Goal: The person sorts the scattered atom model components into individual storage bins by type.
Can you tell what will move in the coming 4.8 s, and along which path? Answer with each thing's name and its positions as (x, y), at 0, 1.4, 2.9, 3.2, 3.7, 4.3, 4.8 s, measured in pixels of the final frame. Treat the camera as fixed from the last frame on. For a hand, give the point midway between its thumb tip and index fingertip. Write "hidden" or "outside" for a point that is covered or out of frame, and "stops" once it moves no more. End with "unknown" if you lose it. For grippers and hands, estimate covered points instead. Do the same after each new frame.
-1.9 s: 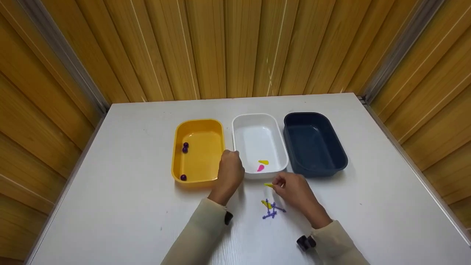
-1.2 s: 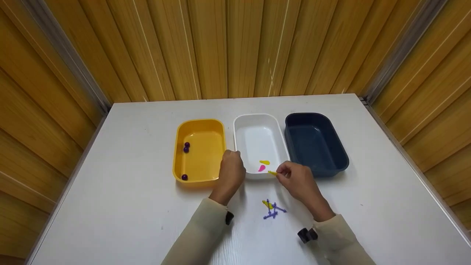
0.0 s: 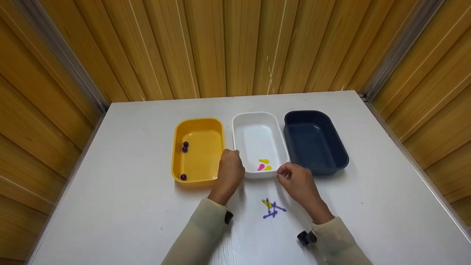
yellow teardrop-shaped model piece: (266, 204) (263, 202) (267, 185) (267, 180) (271, 169) (269, 166) (268, 166)
left hand: (241, 160) (242, 160) (241, 160) (242, 159) (242, 159) (242, 159) (244, 170)
right hand: (282, 178) (268, 206) (270, 189) (274, 183) (278, 173) (280, 171) (286, 169)

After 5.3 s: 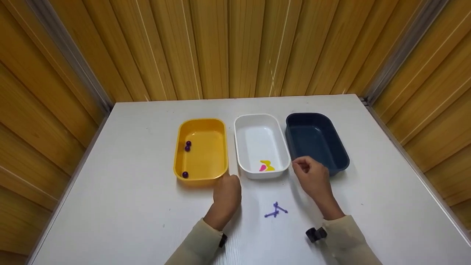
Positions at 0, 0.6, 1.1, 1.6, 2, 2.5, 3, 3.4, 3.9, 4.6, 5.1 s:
purple bond stick: hidden hidden hidden (245, 188) (251, 188) (265, 184) (279, 172) (293, 162) (305, 158) (309, 166) (309, 166)
left hand: (235, 186) (236, 188) (237, 188) (242, 191) (247, 190) (262, 187) (276, 173) (289, 164) (300, 162) (300, 165) (293, 177)
right hand: (298, 167) (331, 159) (346, 158) (354, 159) (353, 161) stops

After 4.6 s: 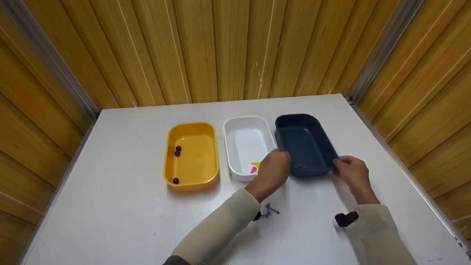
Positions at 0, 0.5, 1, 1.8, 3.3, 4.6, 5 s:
purple bond stick: (264, 215) (264, 215) (264, 215) (265, 214) (270, 207) (289, 174) (293, 168)
left hand: (290, 165) (284, 178) (271, 199) (263, 219) (267, 210) (288, 179) (292, 174)

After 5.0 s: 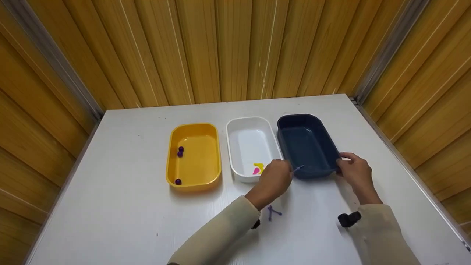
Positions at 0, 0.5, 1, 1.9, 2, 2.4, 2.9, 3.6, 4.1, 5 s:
left hand: (295, 176) (298, 171) (298, 169) (296, 176) (296, 178) (293, 187) (278, 204) (276, 216) (276, 214) (277, 211)

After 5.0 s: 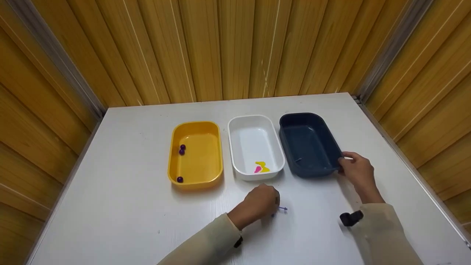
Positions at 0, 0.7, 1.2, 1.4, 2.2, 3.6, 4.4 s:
purple bond stick: (282, 208) (295, 178) (298, 172) (299, 169) (309, 163) stops
left hand: (278, 209) (296, 181) (298, 173) (298, 170) (302, 165) (287, 185) (277, 202)

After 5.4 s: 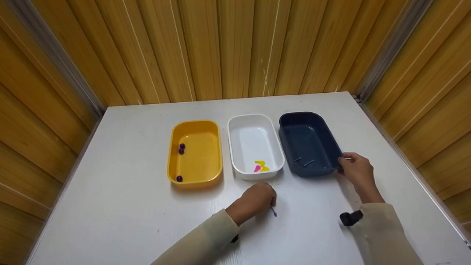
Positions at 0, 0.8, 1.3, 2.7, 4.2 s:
purple bond stick: (274, 211) (281, 204) (289, 191) (302, 166) (298, 160)
left hand: (275, 207) (279, 203) (286, 194) (300, 170) (292, 168)

